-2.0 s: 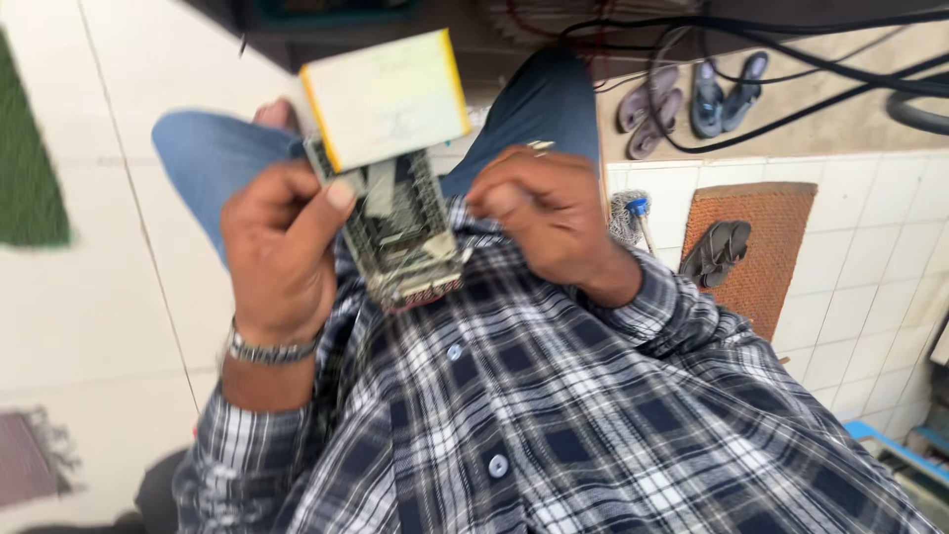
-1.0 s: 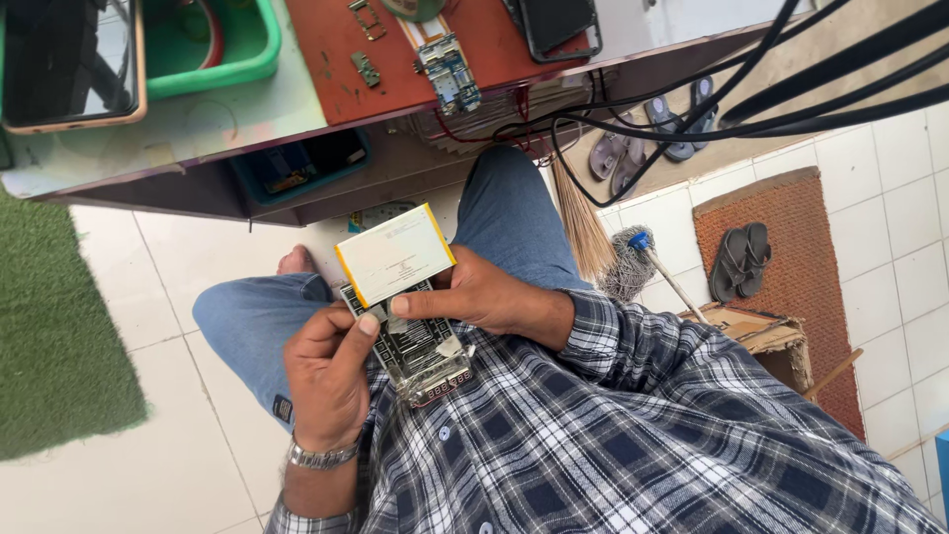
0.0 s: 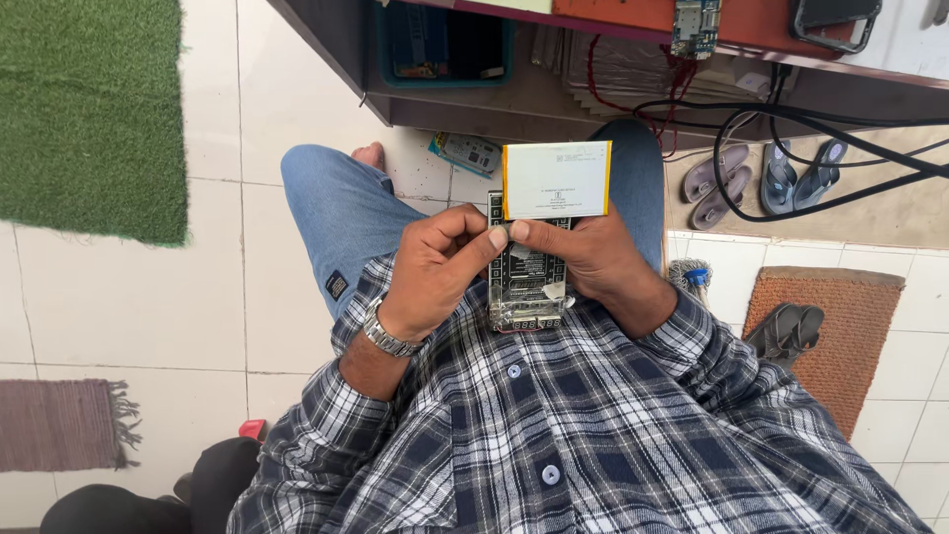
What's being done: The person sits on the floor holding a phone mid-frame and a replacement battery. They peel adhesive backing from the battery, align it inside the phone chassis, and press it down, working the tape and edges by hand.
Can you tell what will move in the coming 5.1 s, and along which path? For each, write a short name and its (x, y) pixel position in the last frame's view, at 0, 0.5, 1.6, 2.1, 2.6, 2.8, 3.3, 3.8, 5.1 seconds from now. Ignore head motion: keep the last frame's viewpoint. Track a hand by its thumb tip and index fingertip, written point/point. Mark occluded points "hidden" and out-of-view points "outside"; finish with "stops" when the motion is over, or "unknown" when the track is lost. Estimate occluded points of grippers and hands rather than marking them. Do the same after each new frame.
white battery with yellow edges: (556, 179) (567, 174) (577, 173) (579, 178) (582, 176) (581, 175) (577, 188) stops
small piece of beige masking tape: hidden hidden hidden hidden hidden (469, 200) (491, 248) (491, 249) (482, 256)
left hand: (498, 236)/(496, 249) (480, 208)/(488, 227) (342, 38)/(361, 54) (324, 55)/(326, 47) unknown
right hand: (520, 228)/(520, 192) (527, 223)/(528, 187) (532, 219)/(539, 184) (535, 225)/(539, 191) (537, 225)/(542, 192) (537, 228)/(540, 194) (535, 245)/(539, 206) (531, 248)/(533, 214) (527, 242)/(529, 214)

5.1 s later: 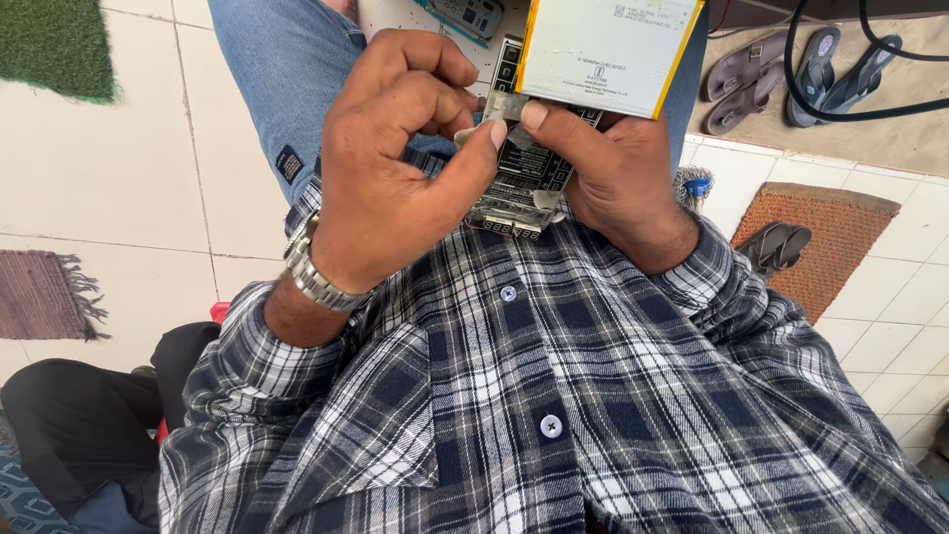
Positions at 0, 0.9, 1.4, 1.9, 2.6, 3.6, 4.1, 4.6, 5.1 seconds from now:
black circuit board with digit display: (534, 141) (529, 151) (531, 158) (538, 165) (546, 164) (539, 156) (536, 154) (522, 120) (523, 120)
white battery with yellow edges: (608, 50) (603, 60) (610, 69) (614, 69) (613, 66) (613, 69) (591, 64) (564, 52) (569, 52)
small piece of beige masking tape: (477, 132) (483, 117) (501, 128) (506, 137) (512, 136) (516, 127) (510, 116) (493, 83) (492, 82)
left hand: (495, 130)/(462, 142) (497, 117)/(463, 129) (483, 131)/(470, 131) (483, 135)/(477, 132) (488, 132)/(485, 133) (504, 131)/(497, 136) (499, 117)/(485, 131) (470, 84)/(454, 117) (479, 94)/(456, 120)
right hand: (537, 120)/(544, 79) (525, 138)/(533, 89) (527, 133)/(534, 105) (532, 139)/(539, 107) (538, 132)/(544, 102) (535, 129)/(542, 108) (529, 127)/(528, 86) (532, 132)/(521, 105) (535, 131)/(528, 100)

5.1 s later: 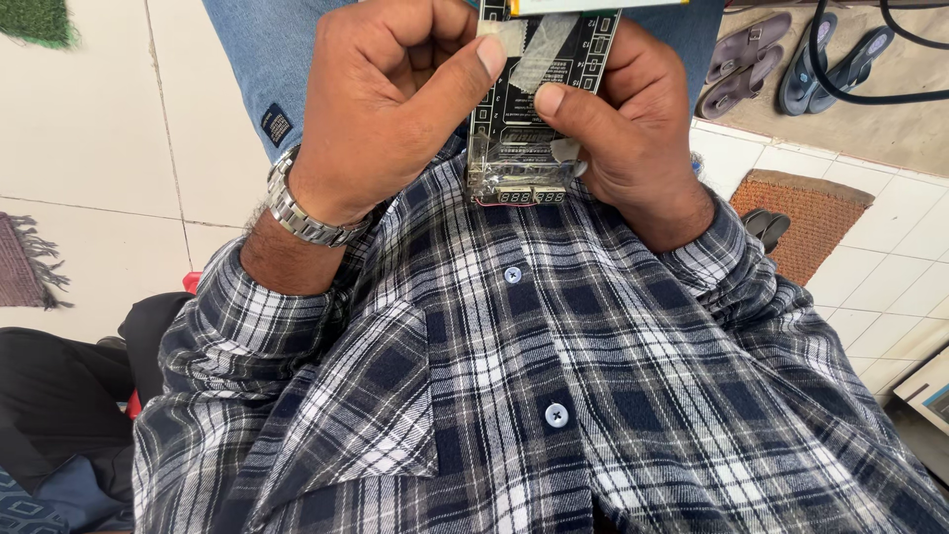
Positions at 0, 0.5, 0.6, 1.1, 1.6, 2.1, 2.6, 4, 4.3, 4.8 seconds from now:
black circuit board with digit display: (537, 82) (530, 85) (529, 83) (525, 90) (522, 89) (512, 91) (493, 97) (474, 53) (490, 68) (455, 48)
white battery with yellow edges: (593, 4) outside outside outside outside outside outside outside outside outside
small piece of beige masking tape: (506, 36) (497, 47) (496, 45) (491, 48) (488, 45) (478, 40) (464, 48) (433, 23) (452, 36) (405, 4)
left hand: (490, 49)/(462, 79) (483, 48)/(468, 82) (484, 49)/(469, 80) (485, 54)/(463, 81) (480, 51)/(459, 90) (466, 49)/(442, 81) (459, 56)/(445, 72) (421, 35)/(433, 40) (441, 45)/(446, 58) (392, 18)/(408, 28)
right hand: (548, 95)/(542, 60) (537, 105)/(529, 72) (537, 104)/(529, 76) (536, 105)/(527, 74) (542, 103)/(527, 63) (549, 109)/(528, 70) (540, 110)/(521, 87) (550, 74)/(517, 63) (550, 84)/(519, 87) (580, 97)/(533, 93)

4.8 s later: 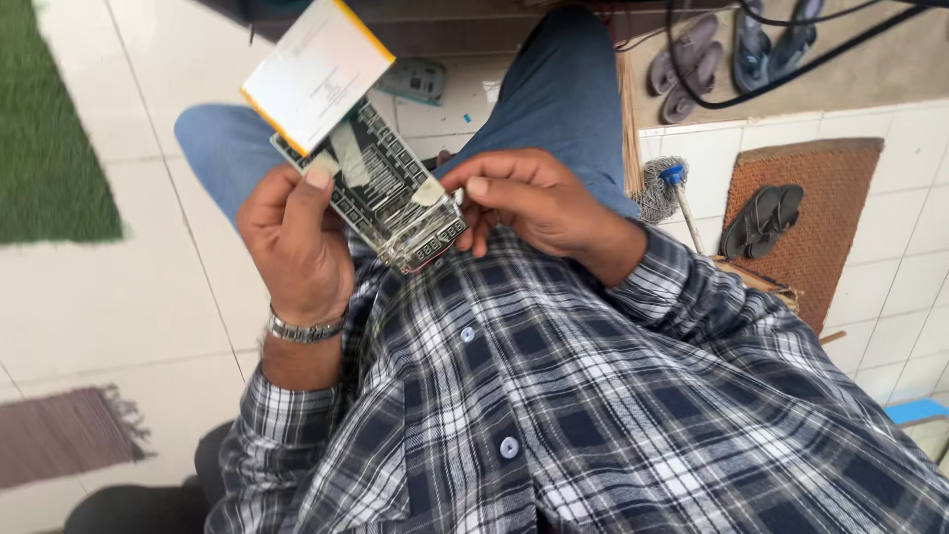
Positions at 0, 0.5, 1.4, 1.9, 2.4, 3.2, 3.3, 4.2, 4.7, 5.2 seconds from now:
black circuit board with digit display: (369, 181) (358, 218) (355, 202) (351, 195) (352, 189) (369, 210) (390, 221) (445, 237) stops
white battery with yellow edges: (317, 76) (294, 110) (283, 153) (289, 157) (289, 152) (332, 139) (367, 135) (452, 134) (449, 141) (452, 142)
small piece of beige masking tape: (323, 165) (302, 205) (293, 196) (296, 191) (295, 189) (319, 203) (341, 214) (412, 224) (413, 218) (411, 212)
left hand: (317, 177)/(330, 179) (291, 220)/(312, 226) (279, 211)/(309, 231) (283, 208)/(313, 230) (286, 203)/(314, 218) (312, 222)/(337, 240) (335, 230)/(355, 245) (397, 229)/(402, 206) (397, 220)/(400, 221) (395, 215)/(400, 211)
right hand: (477, 183)/(443, 190) (479, 241)/(452, 236) (484, 236)/(457, 201) (478, 242)/(447, 206) (460, 274)/(433, 253) (493, 250)/(447, 231) (510, 214)/(458, 201) (472, 184)/(453, 174) (467, 180)/(452, 177) unknown

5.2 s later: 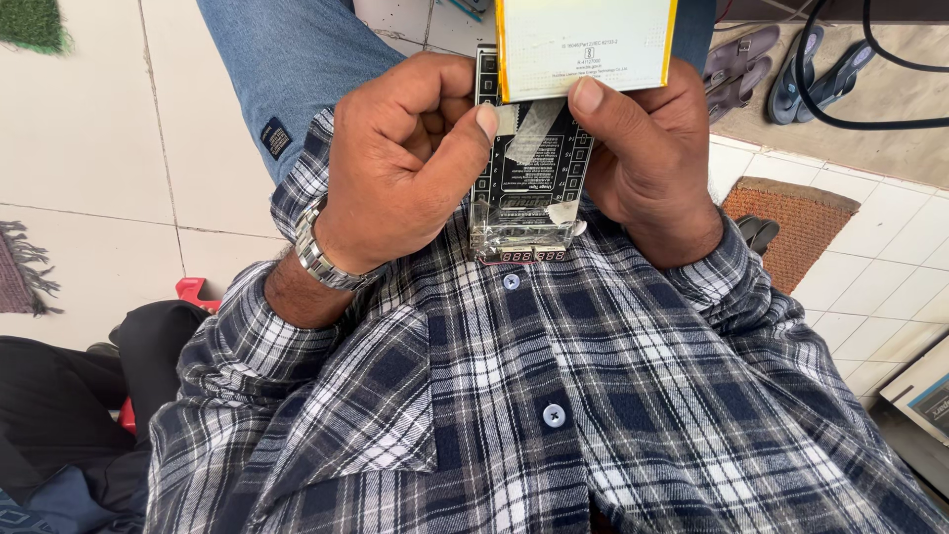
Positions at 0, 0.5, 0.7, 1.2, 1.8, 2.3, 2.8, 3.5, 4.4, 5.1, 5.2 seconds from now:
black circuit board with digit display: (534, 154) (533, 167) (536, 169) (536, 175) (535, 174) (540, 164) (538, 157) (538, 162) (543, 157) (535, 153) (536, 153)
white battery with yellow edges: (587, 45) (587, 48) (595, 51) (601, 49) (597, 49) (607, 33) (616, 36) (619, 55) (610, 52) (627, 47) (628, 48)
small piece of beige masking tape: (504, 119) (508, 133) (503, 140) (505, 149) (502, 145) (507, 131) (508, 113) (513, 118) hidden (499, 110) (503, 110)
left hand: (485, 115)/(490, 113) (488, 131)/(490, 124) (468, 128)/(494, 113) (466, 153)/(497, 142) (475, 156)/(511, 121) (476, 145)/(489, 112) (507, 135)/(500, 118) (521, 134)/(508, 124) (496, 136)/(497, 114) (482, 121)/(482, 104) (487, 126)/(483, 110)

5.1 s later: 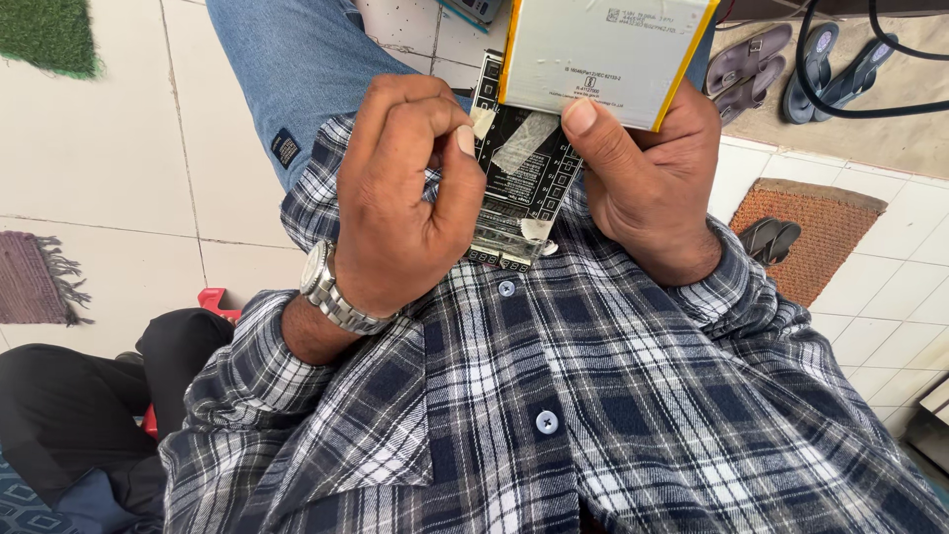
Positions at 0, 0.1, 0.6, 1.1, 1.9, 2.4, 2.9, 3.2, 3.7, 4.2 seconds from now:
black circuit board with digit display: (519, 160) (520, 160) (516, 163) (518, 163) (513, 163) (479, 137) (452, 124) (447, 124) (373, 47) (462, 117)
white battery with yellow edges: (605, 53) (606, 54) (605, 60) (610, 61) (603, 52) (683, 61) (638, 126) (625, 121) (538, 187) (585, 141)
small piece of beige masking tape: (482, 120) (484, 120) (474, 124) (459, 117) (453, 125) (404, 113) (376, 99) (373, 97) (299, 86) (421, 201)
left hand: (466, 131)/(464, 116) (470, 136)/(464, 121) (462, 132)/(458, 143) (431, 121)/(448, 129) (470, 162)/(490, 125) (460, 153)/(465, 121) (459, 153)/(436, 100) (454, 152)/(434, 90) (369, 71)/(333, 14) (381, 142)/(417, 63)
right hand: (580, 113)/(578, 95) (579, 115)/(577, 97) (577, 122)/(575, 100) (585, 119)/(584, 95) (582, 108)/(585, 82) (669, 100)/(657, 81) (656, 130)/(650, 112) (637, 126)/(651, 107) (544, 190)/(540, 161) (591, 159)/(600, 132)

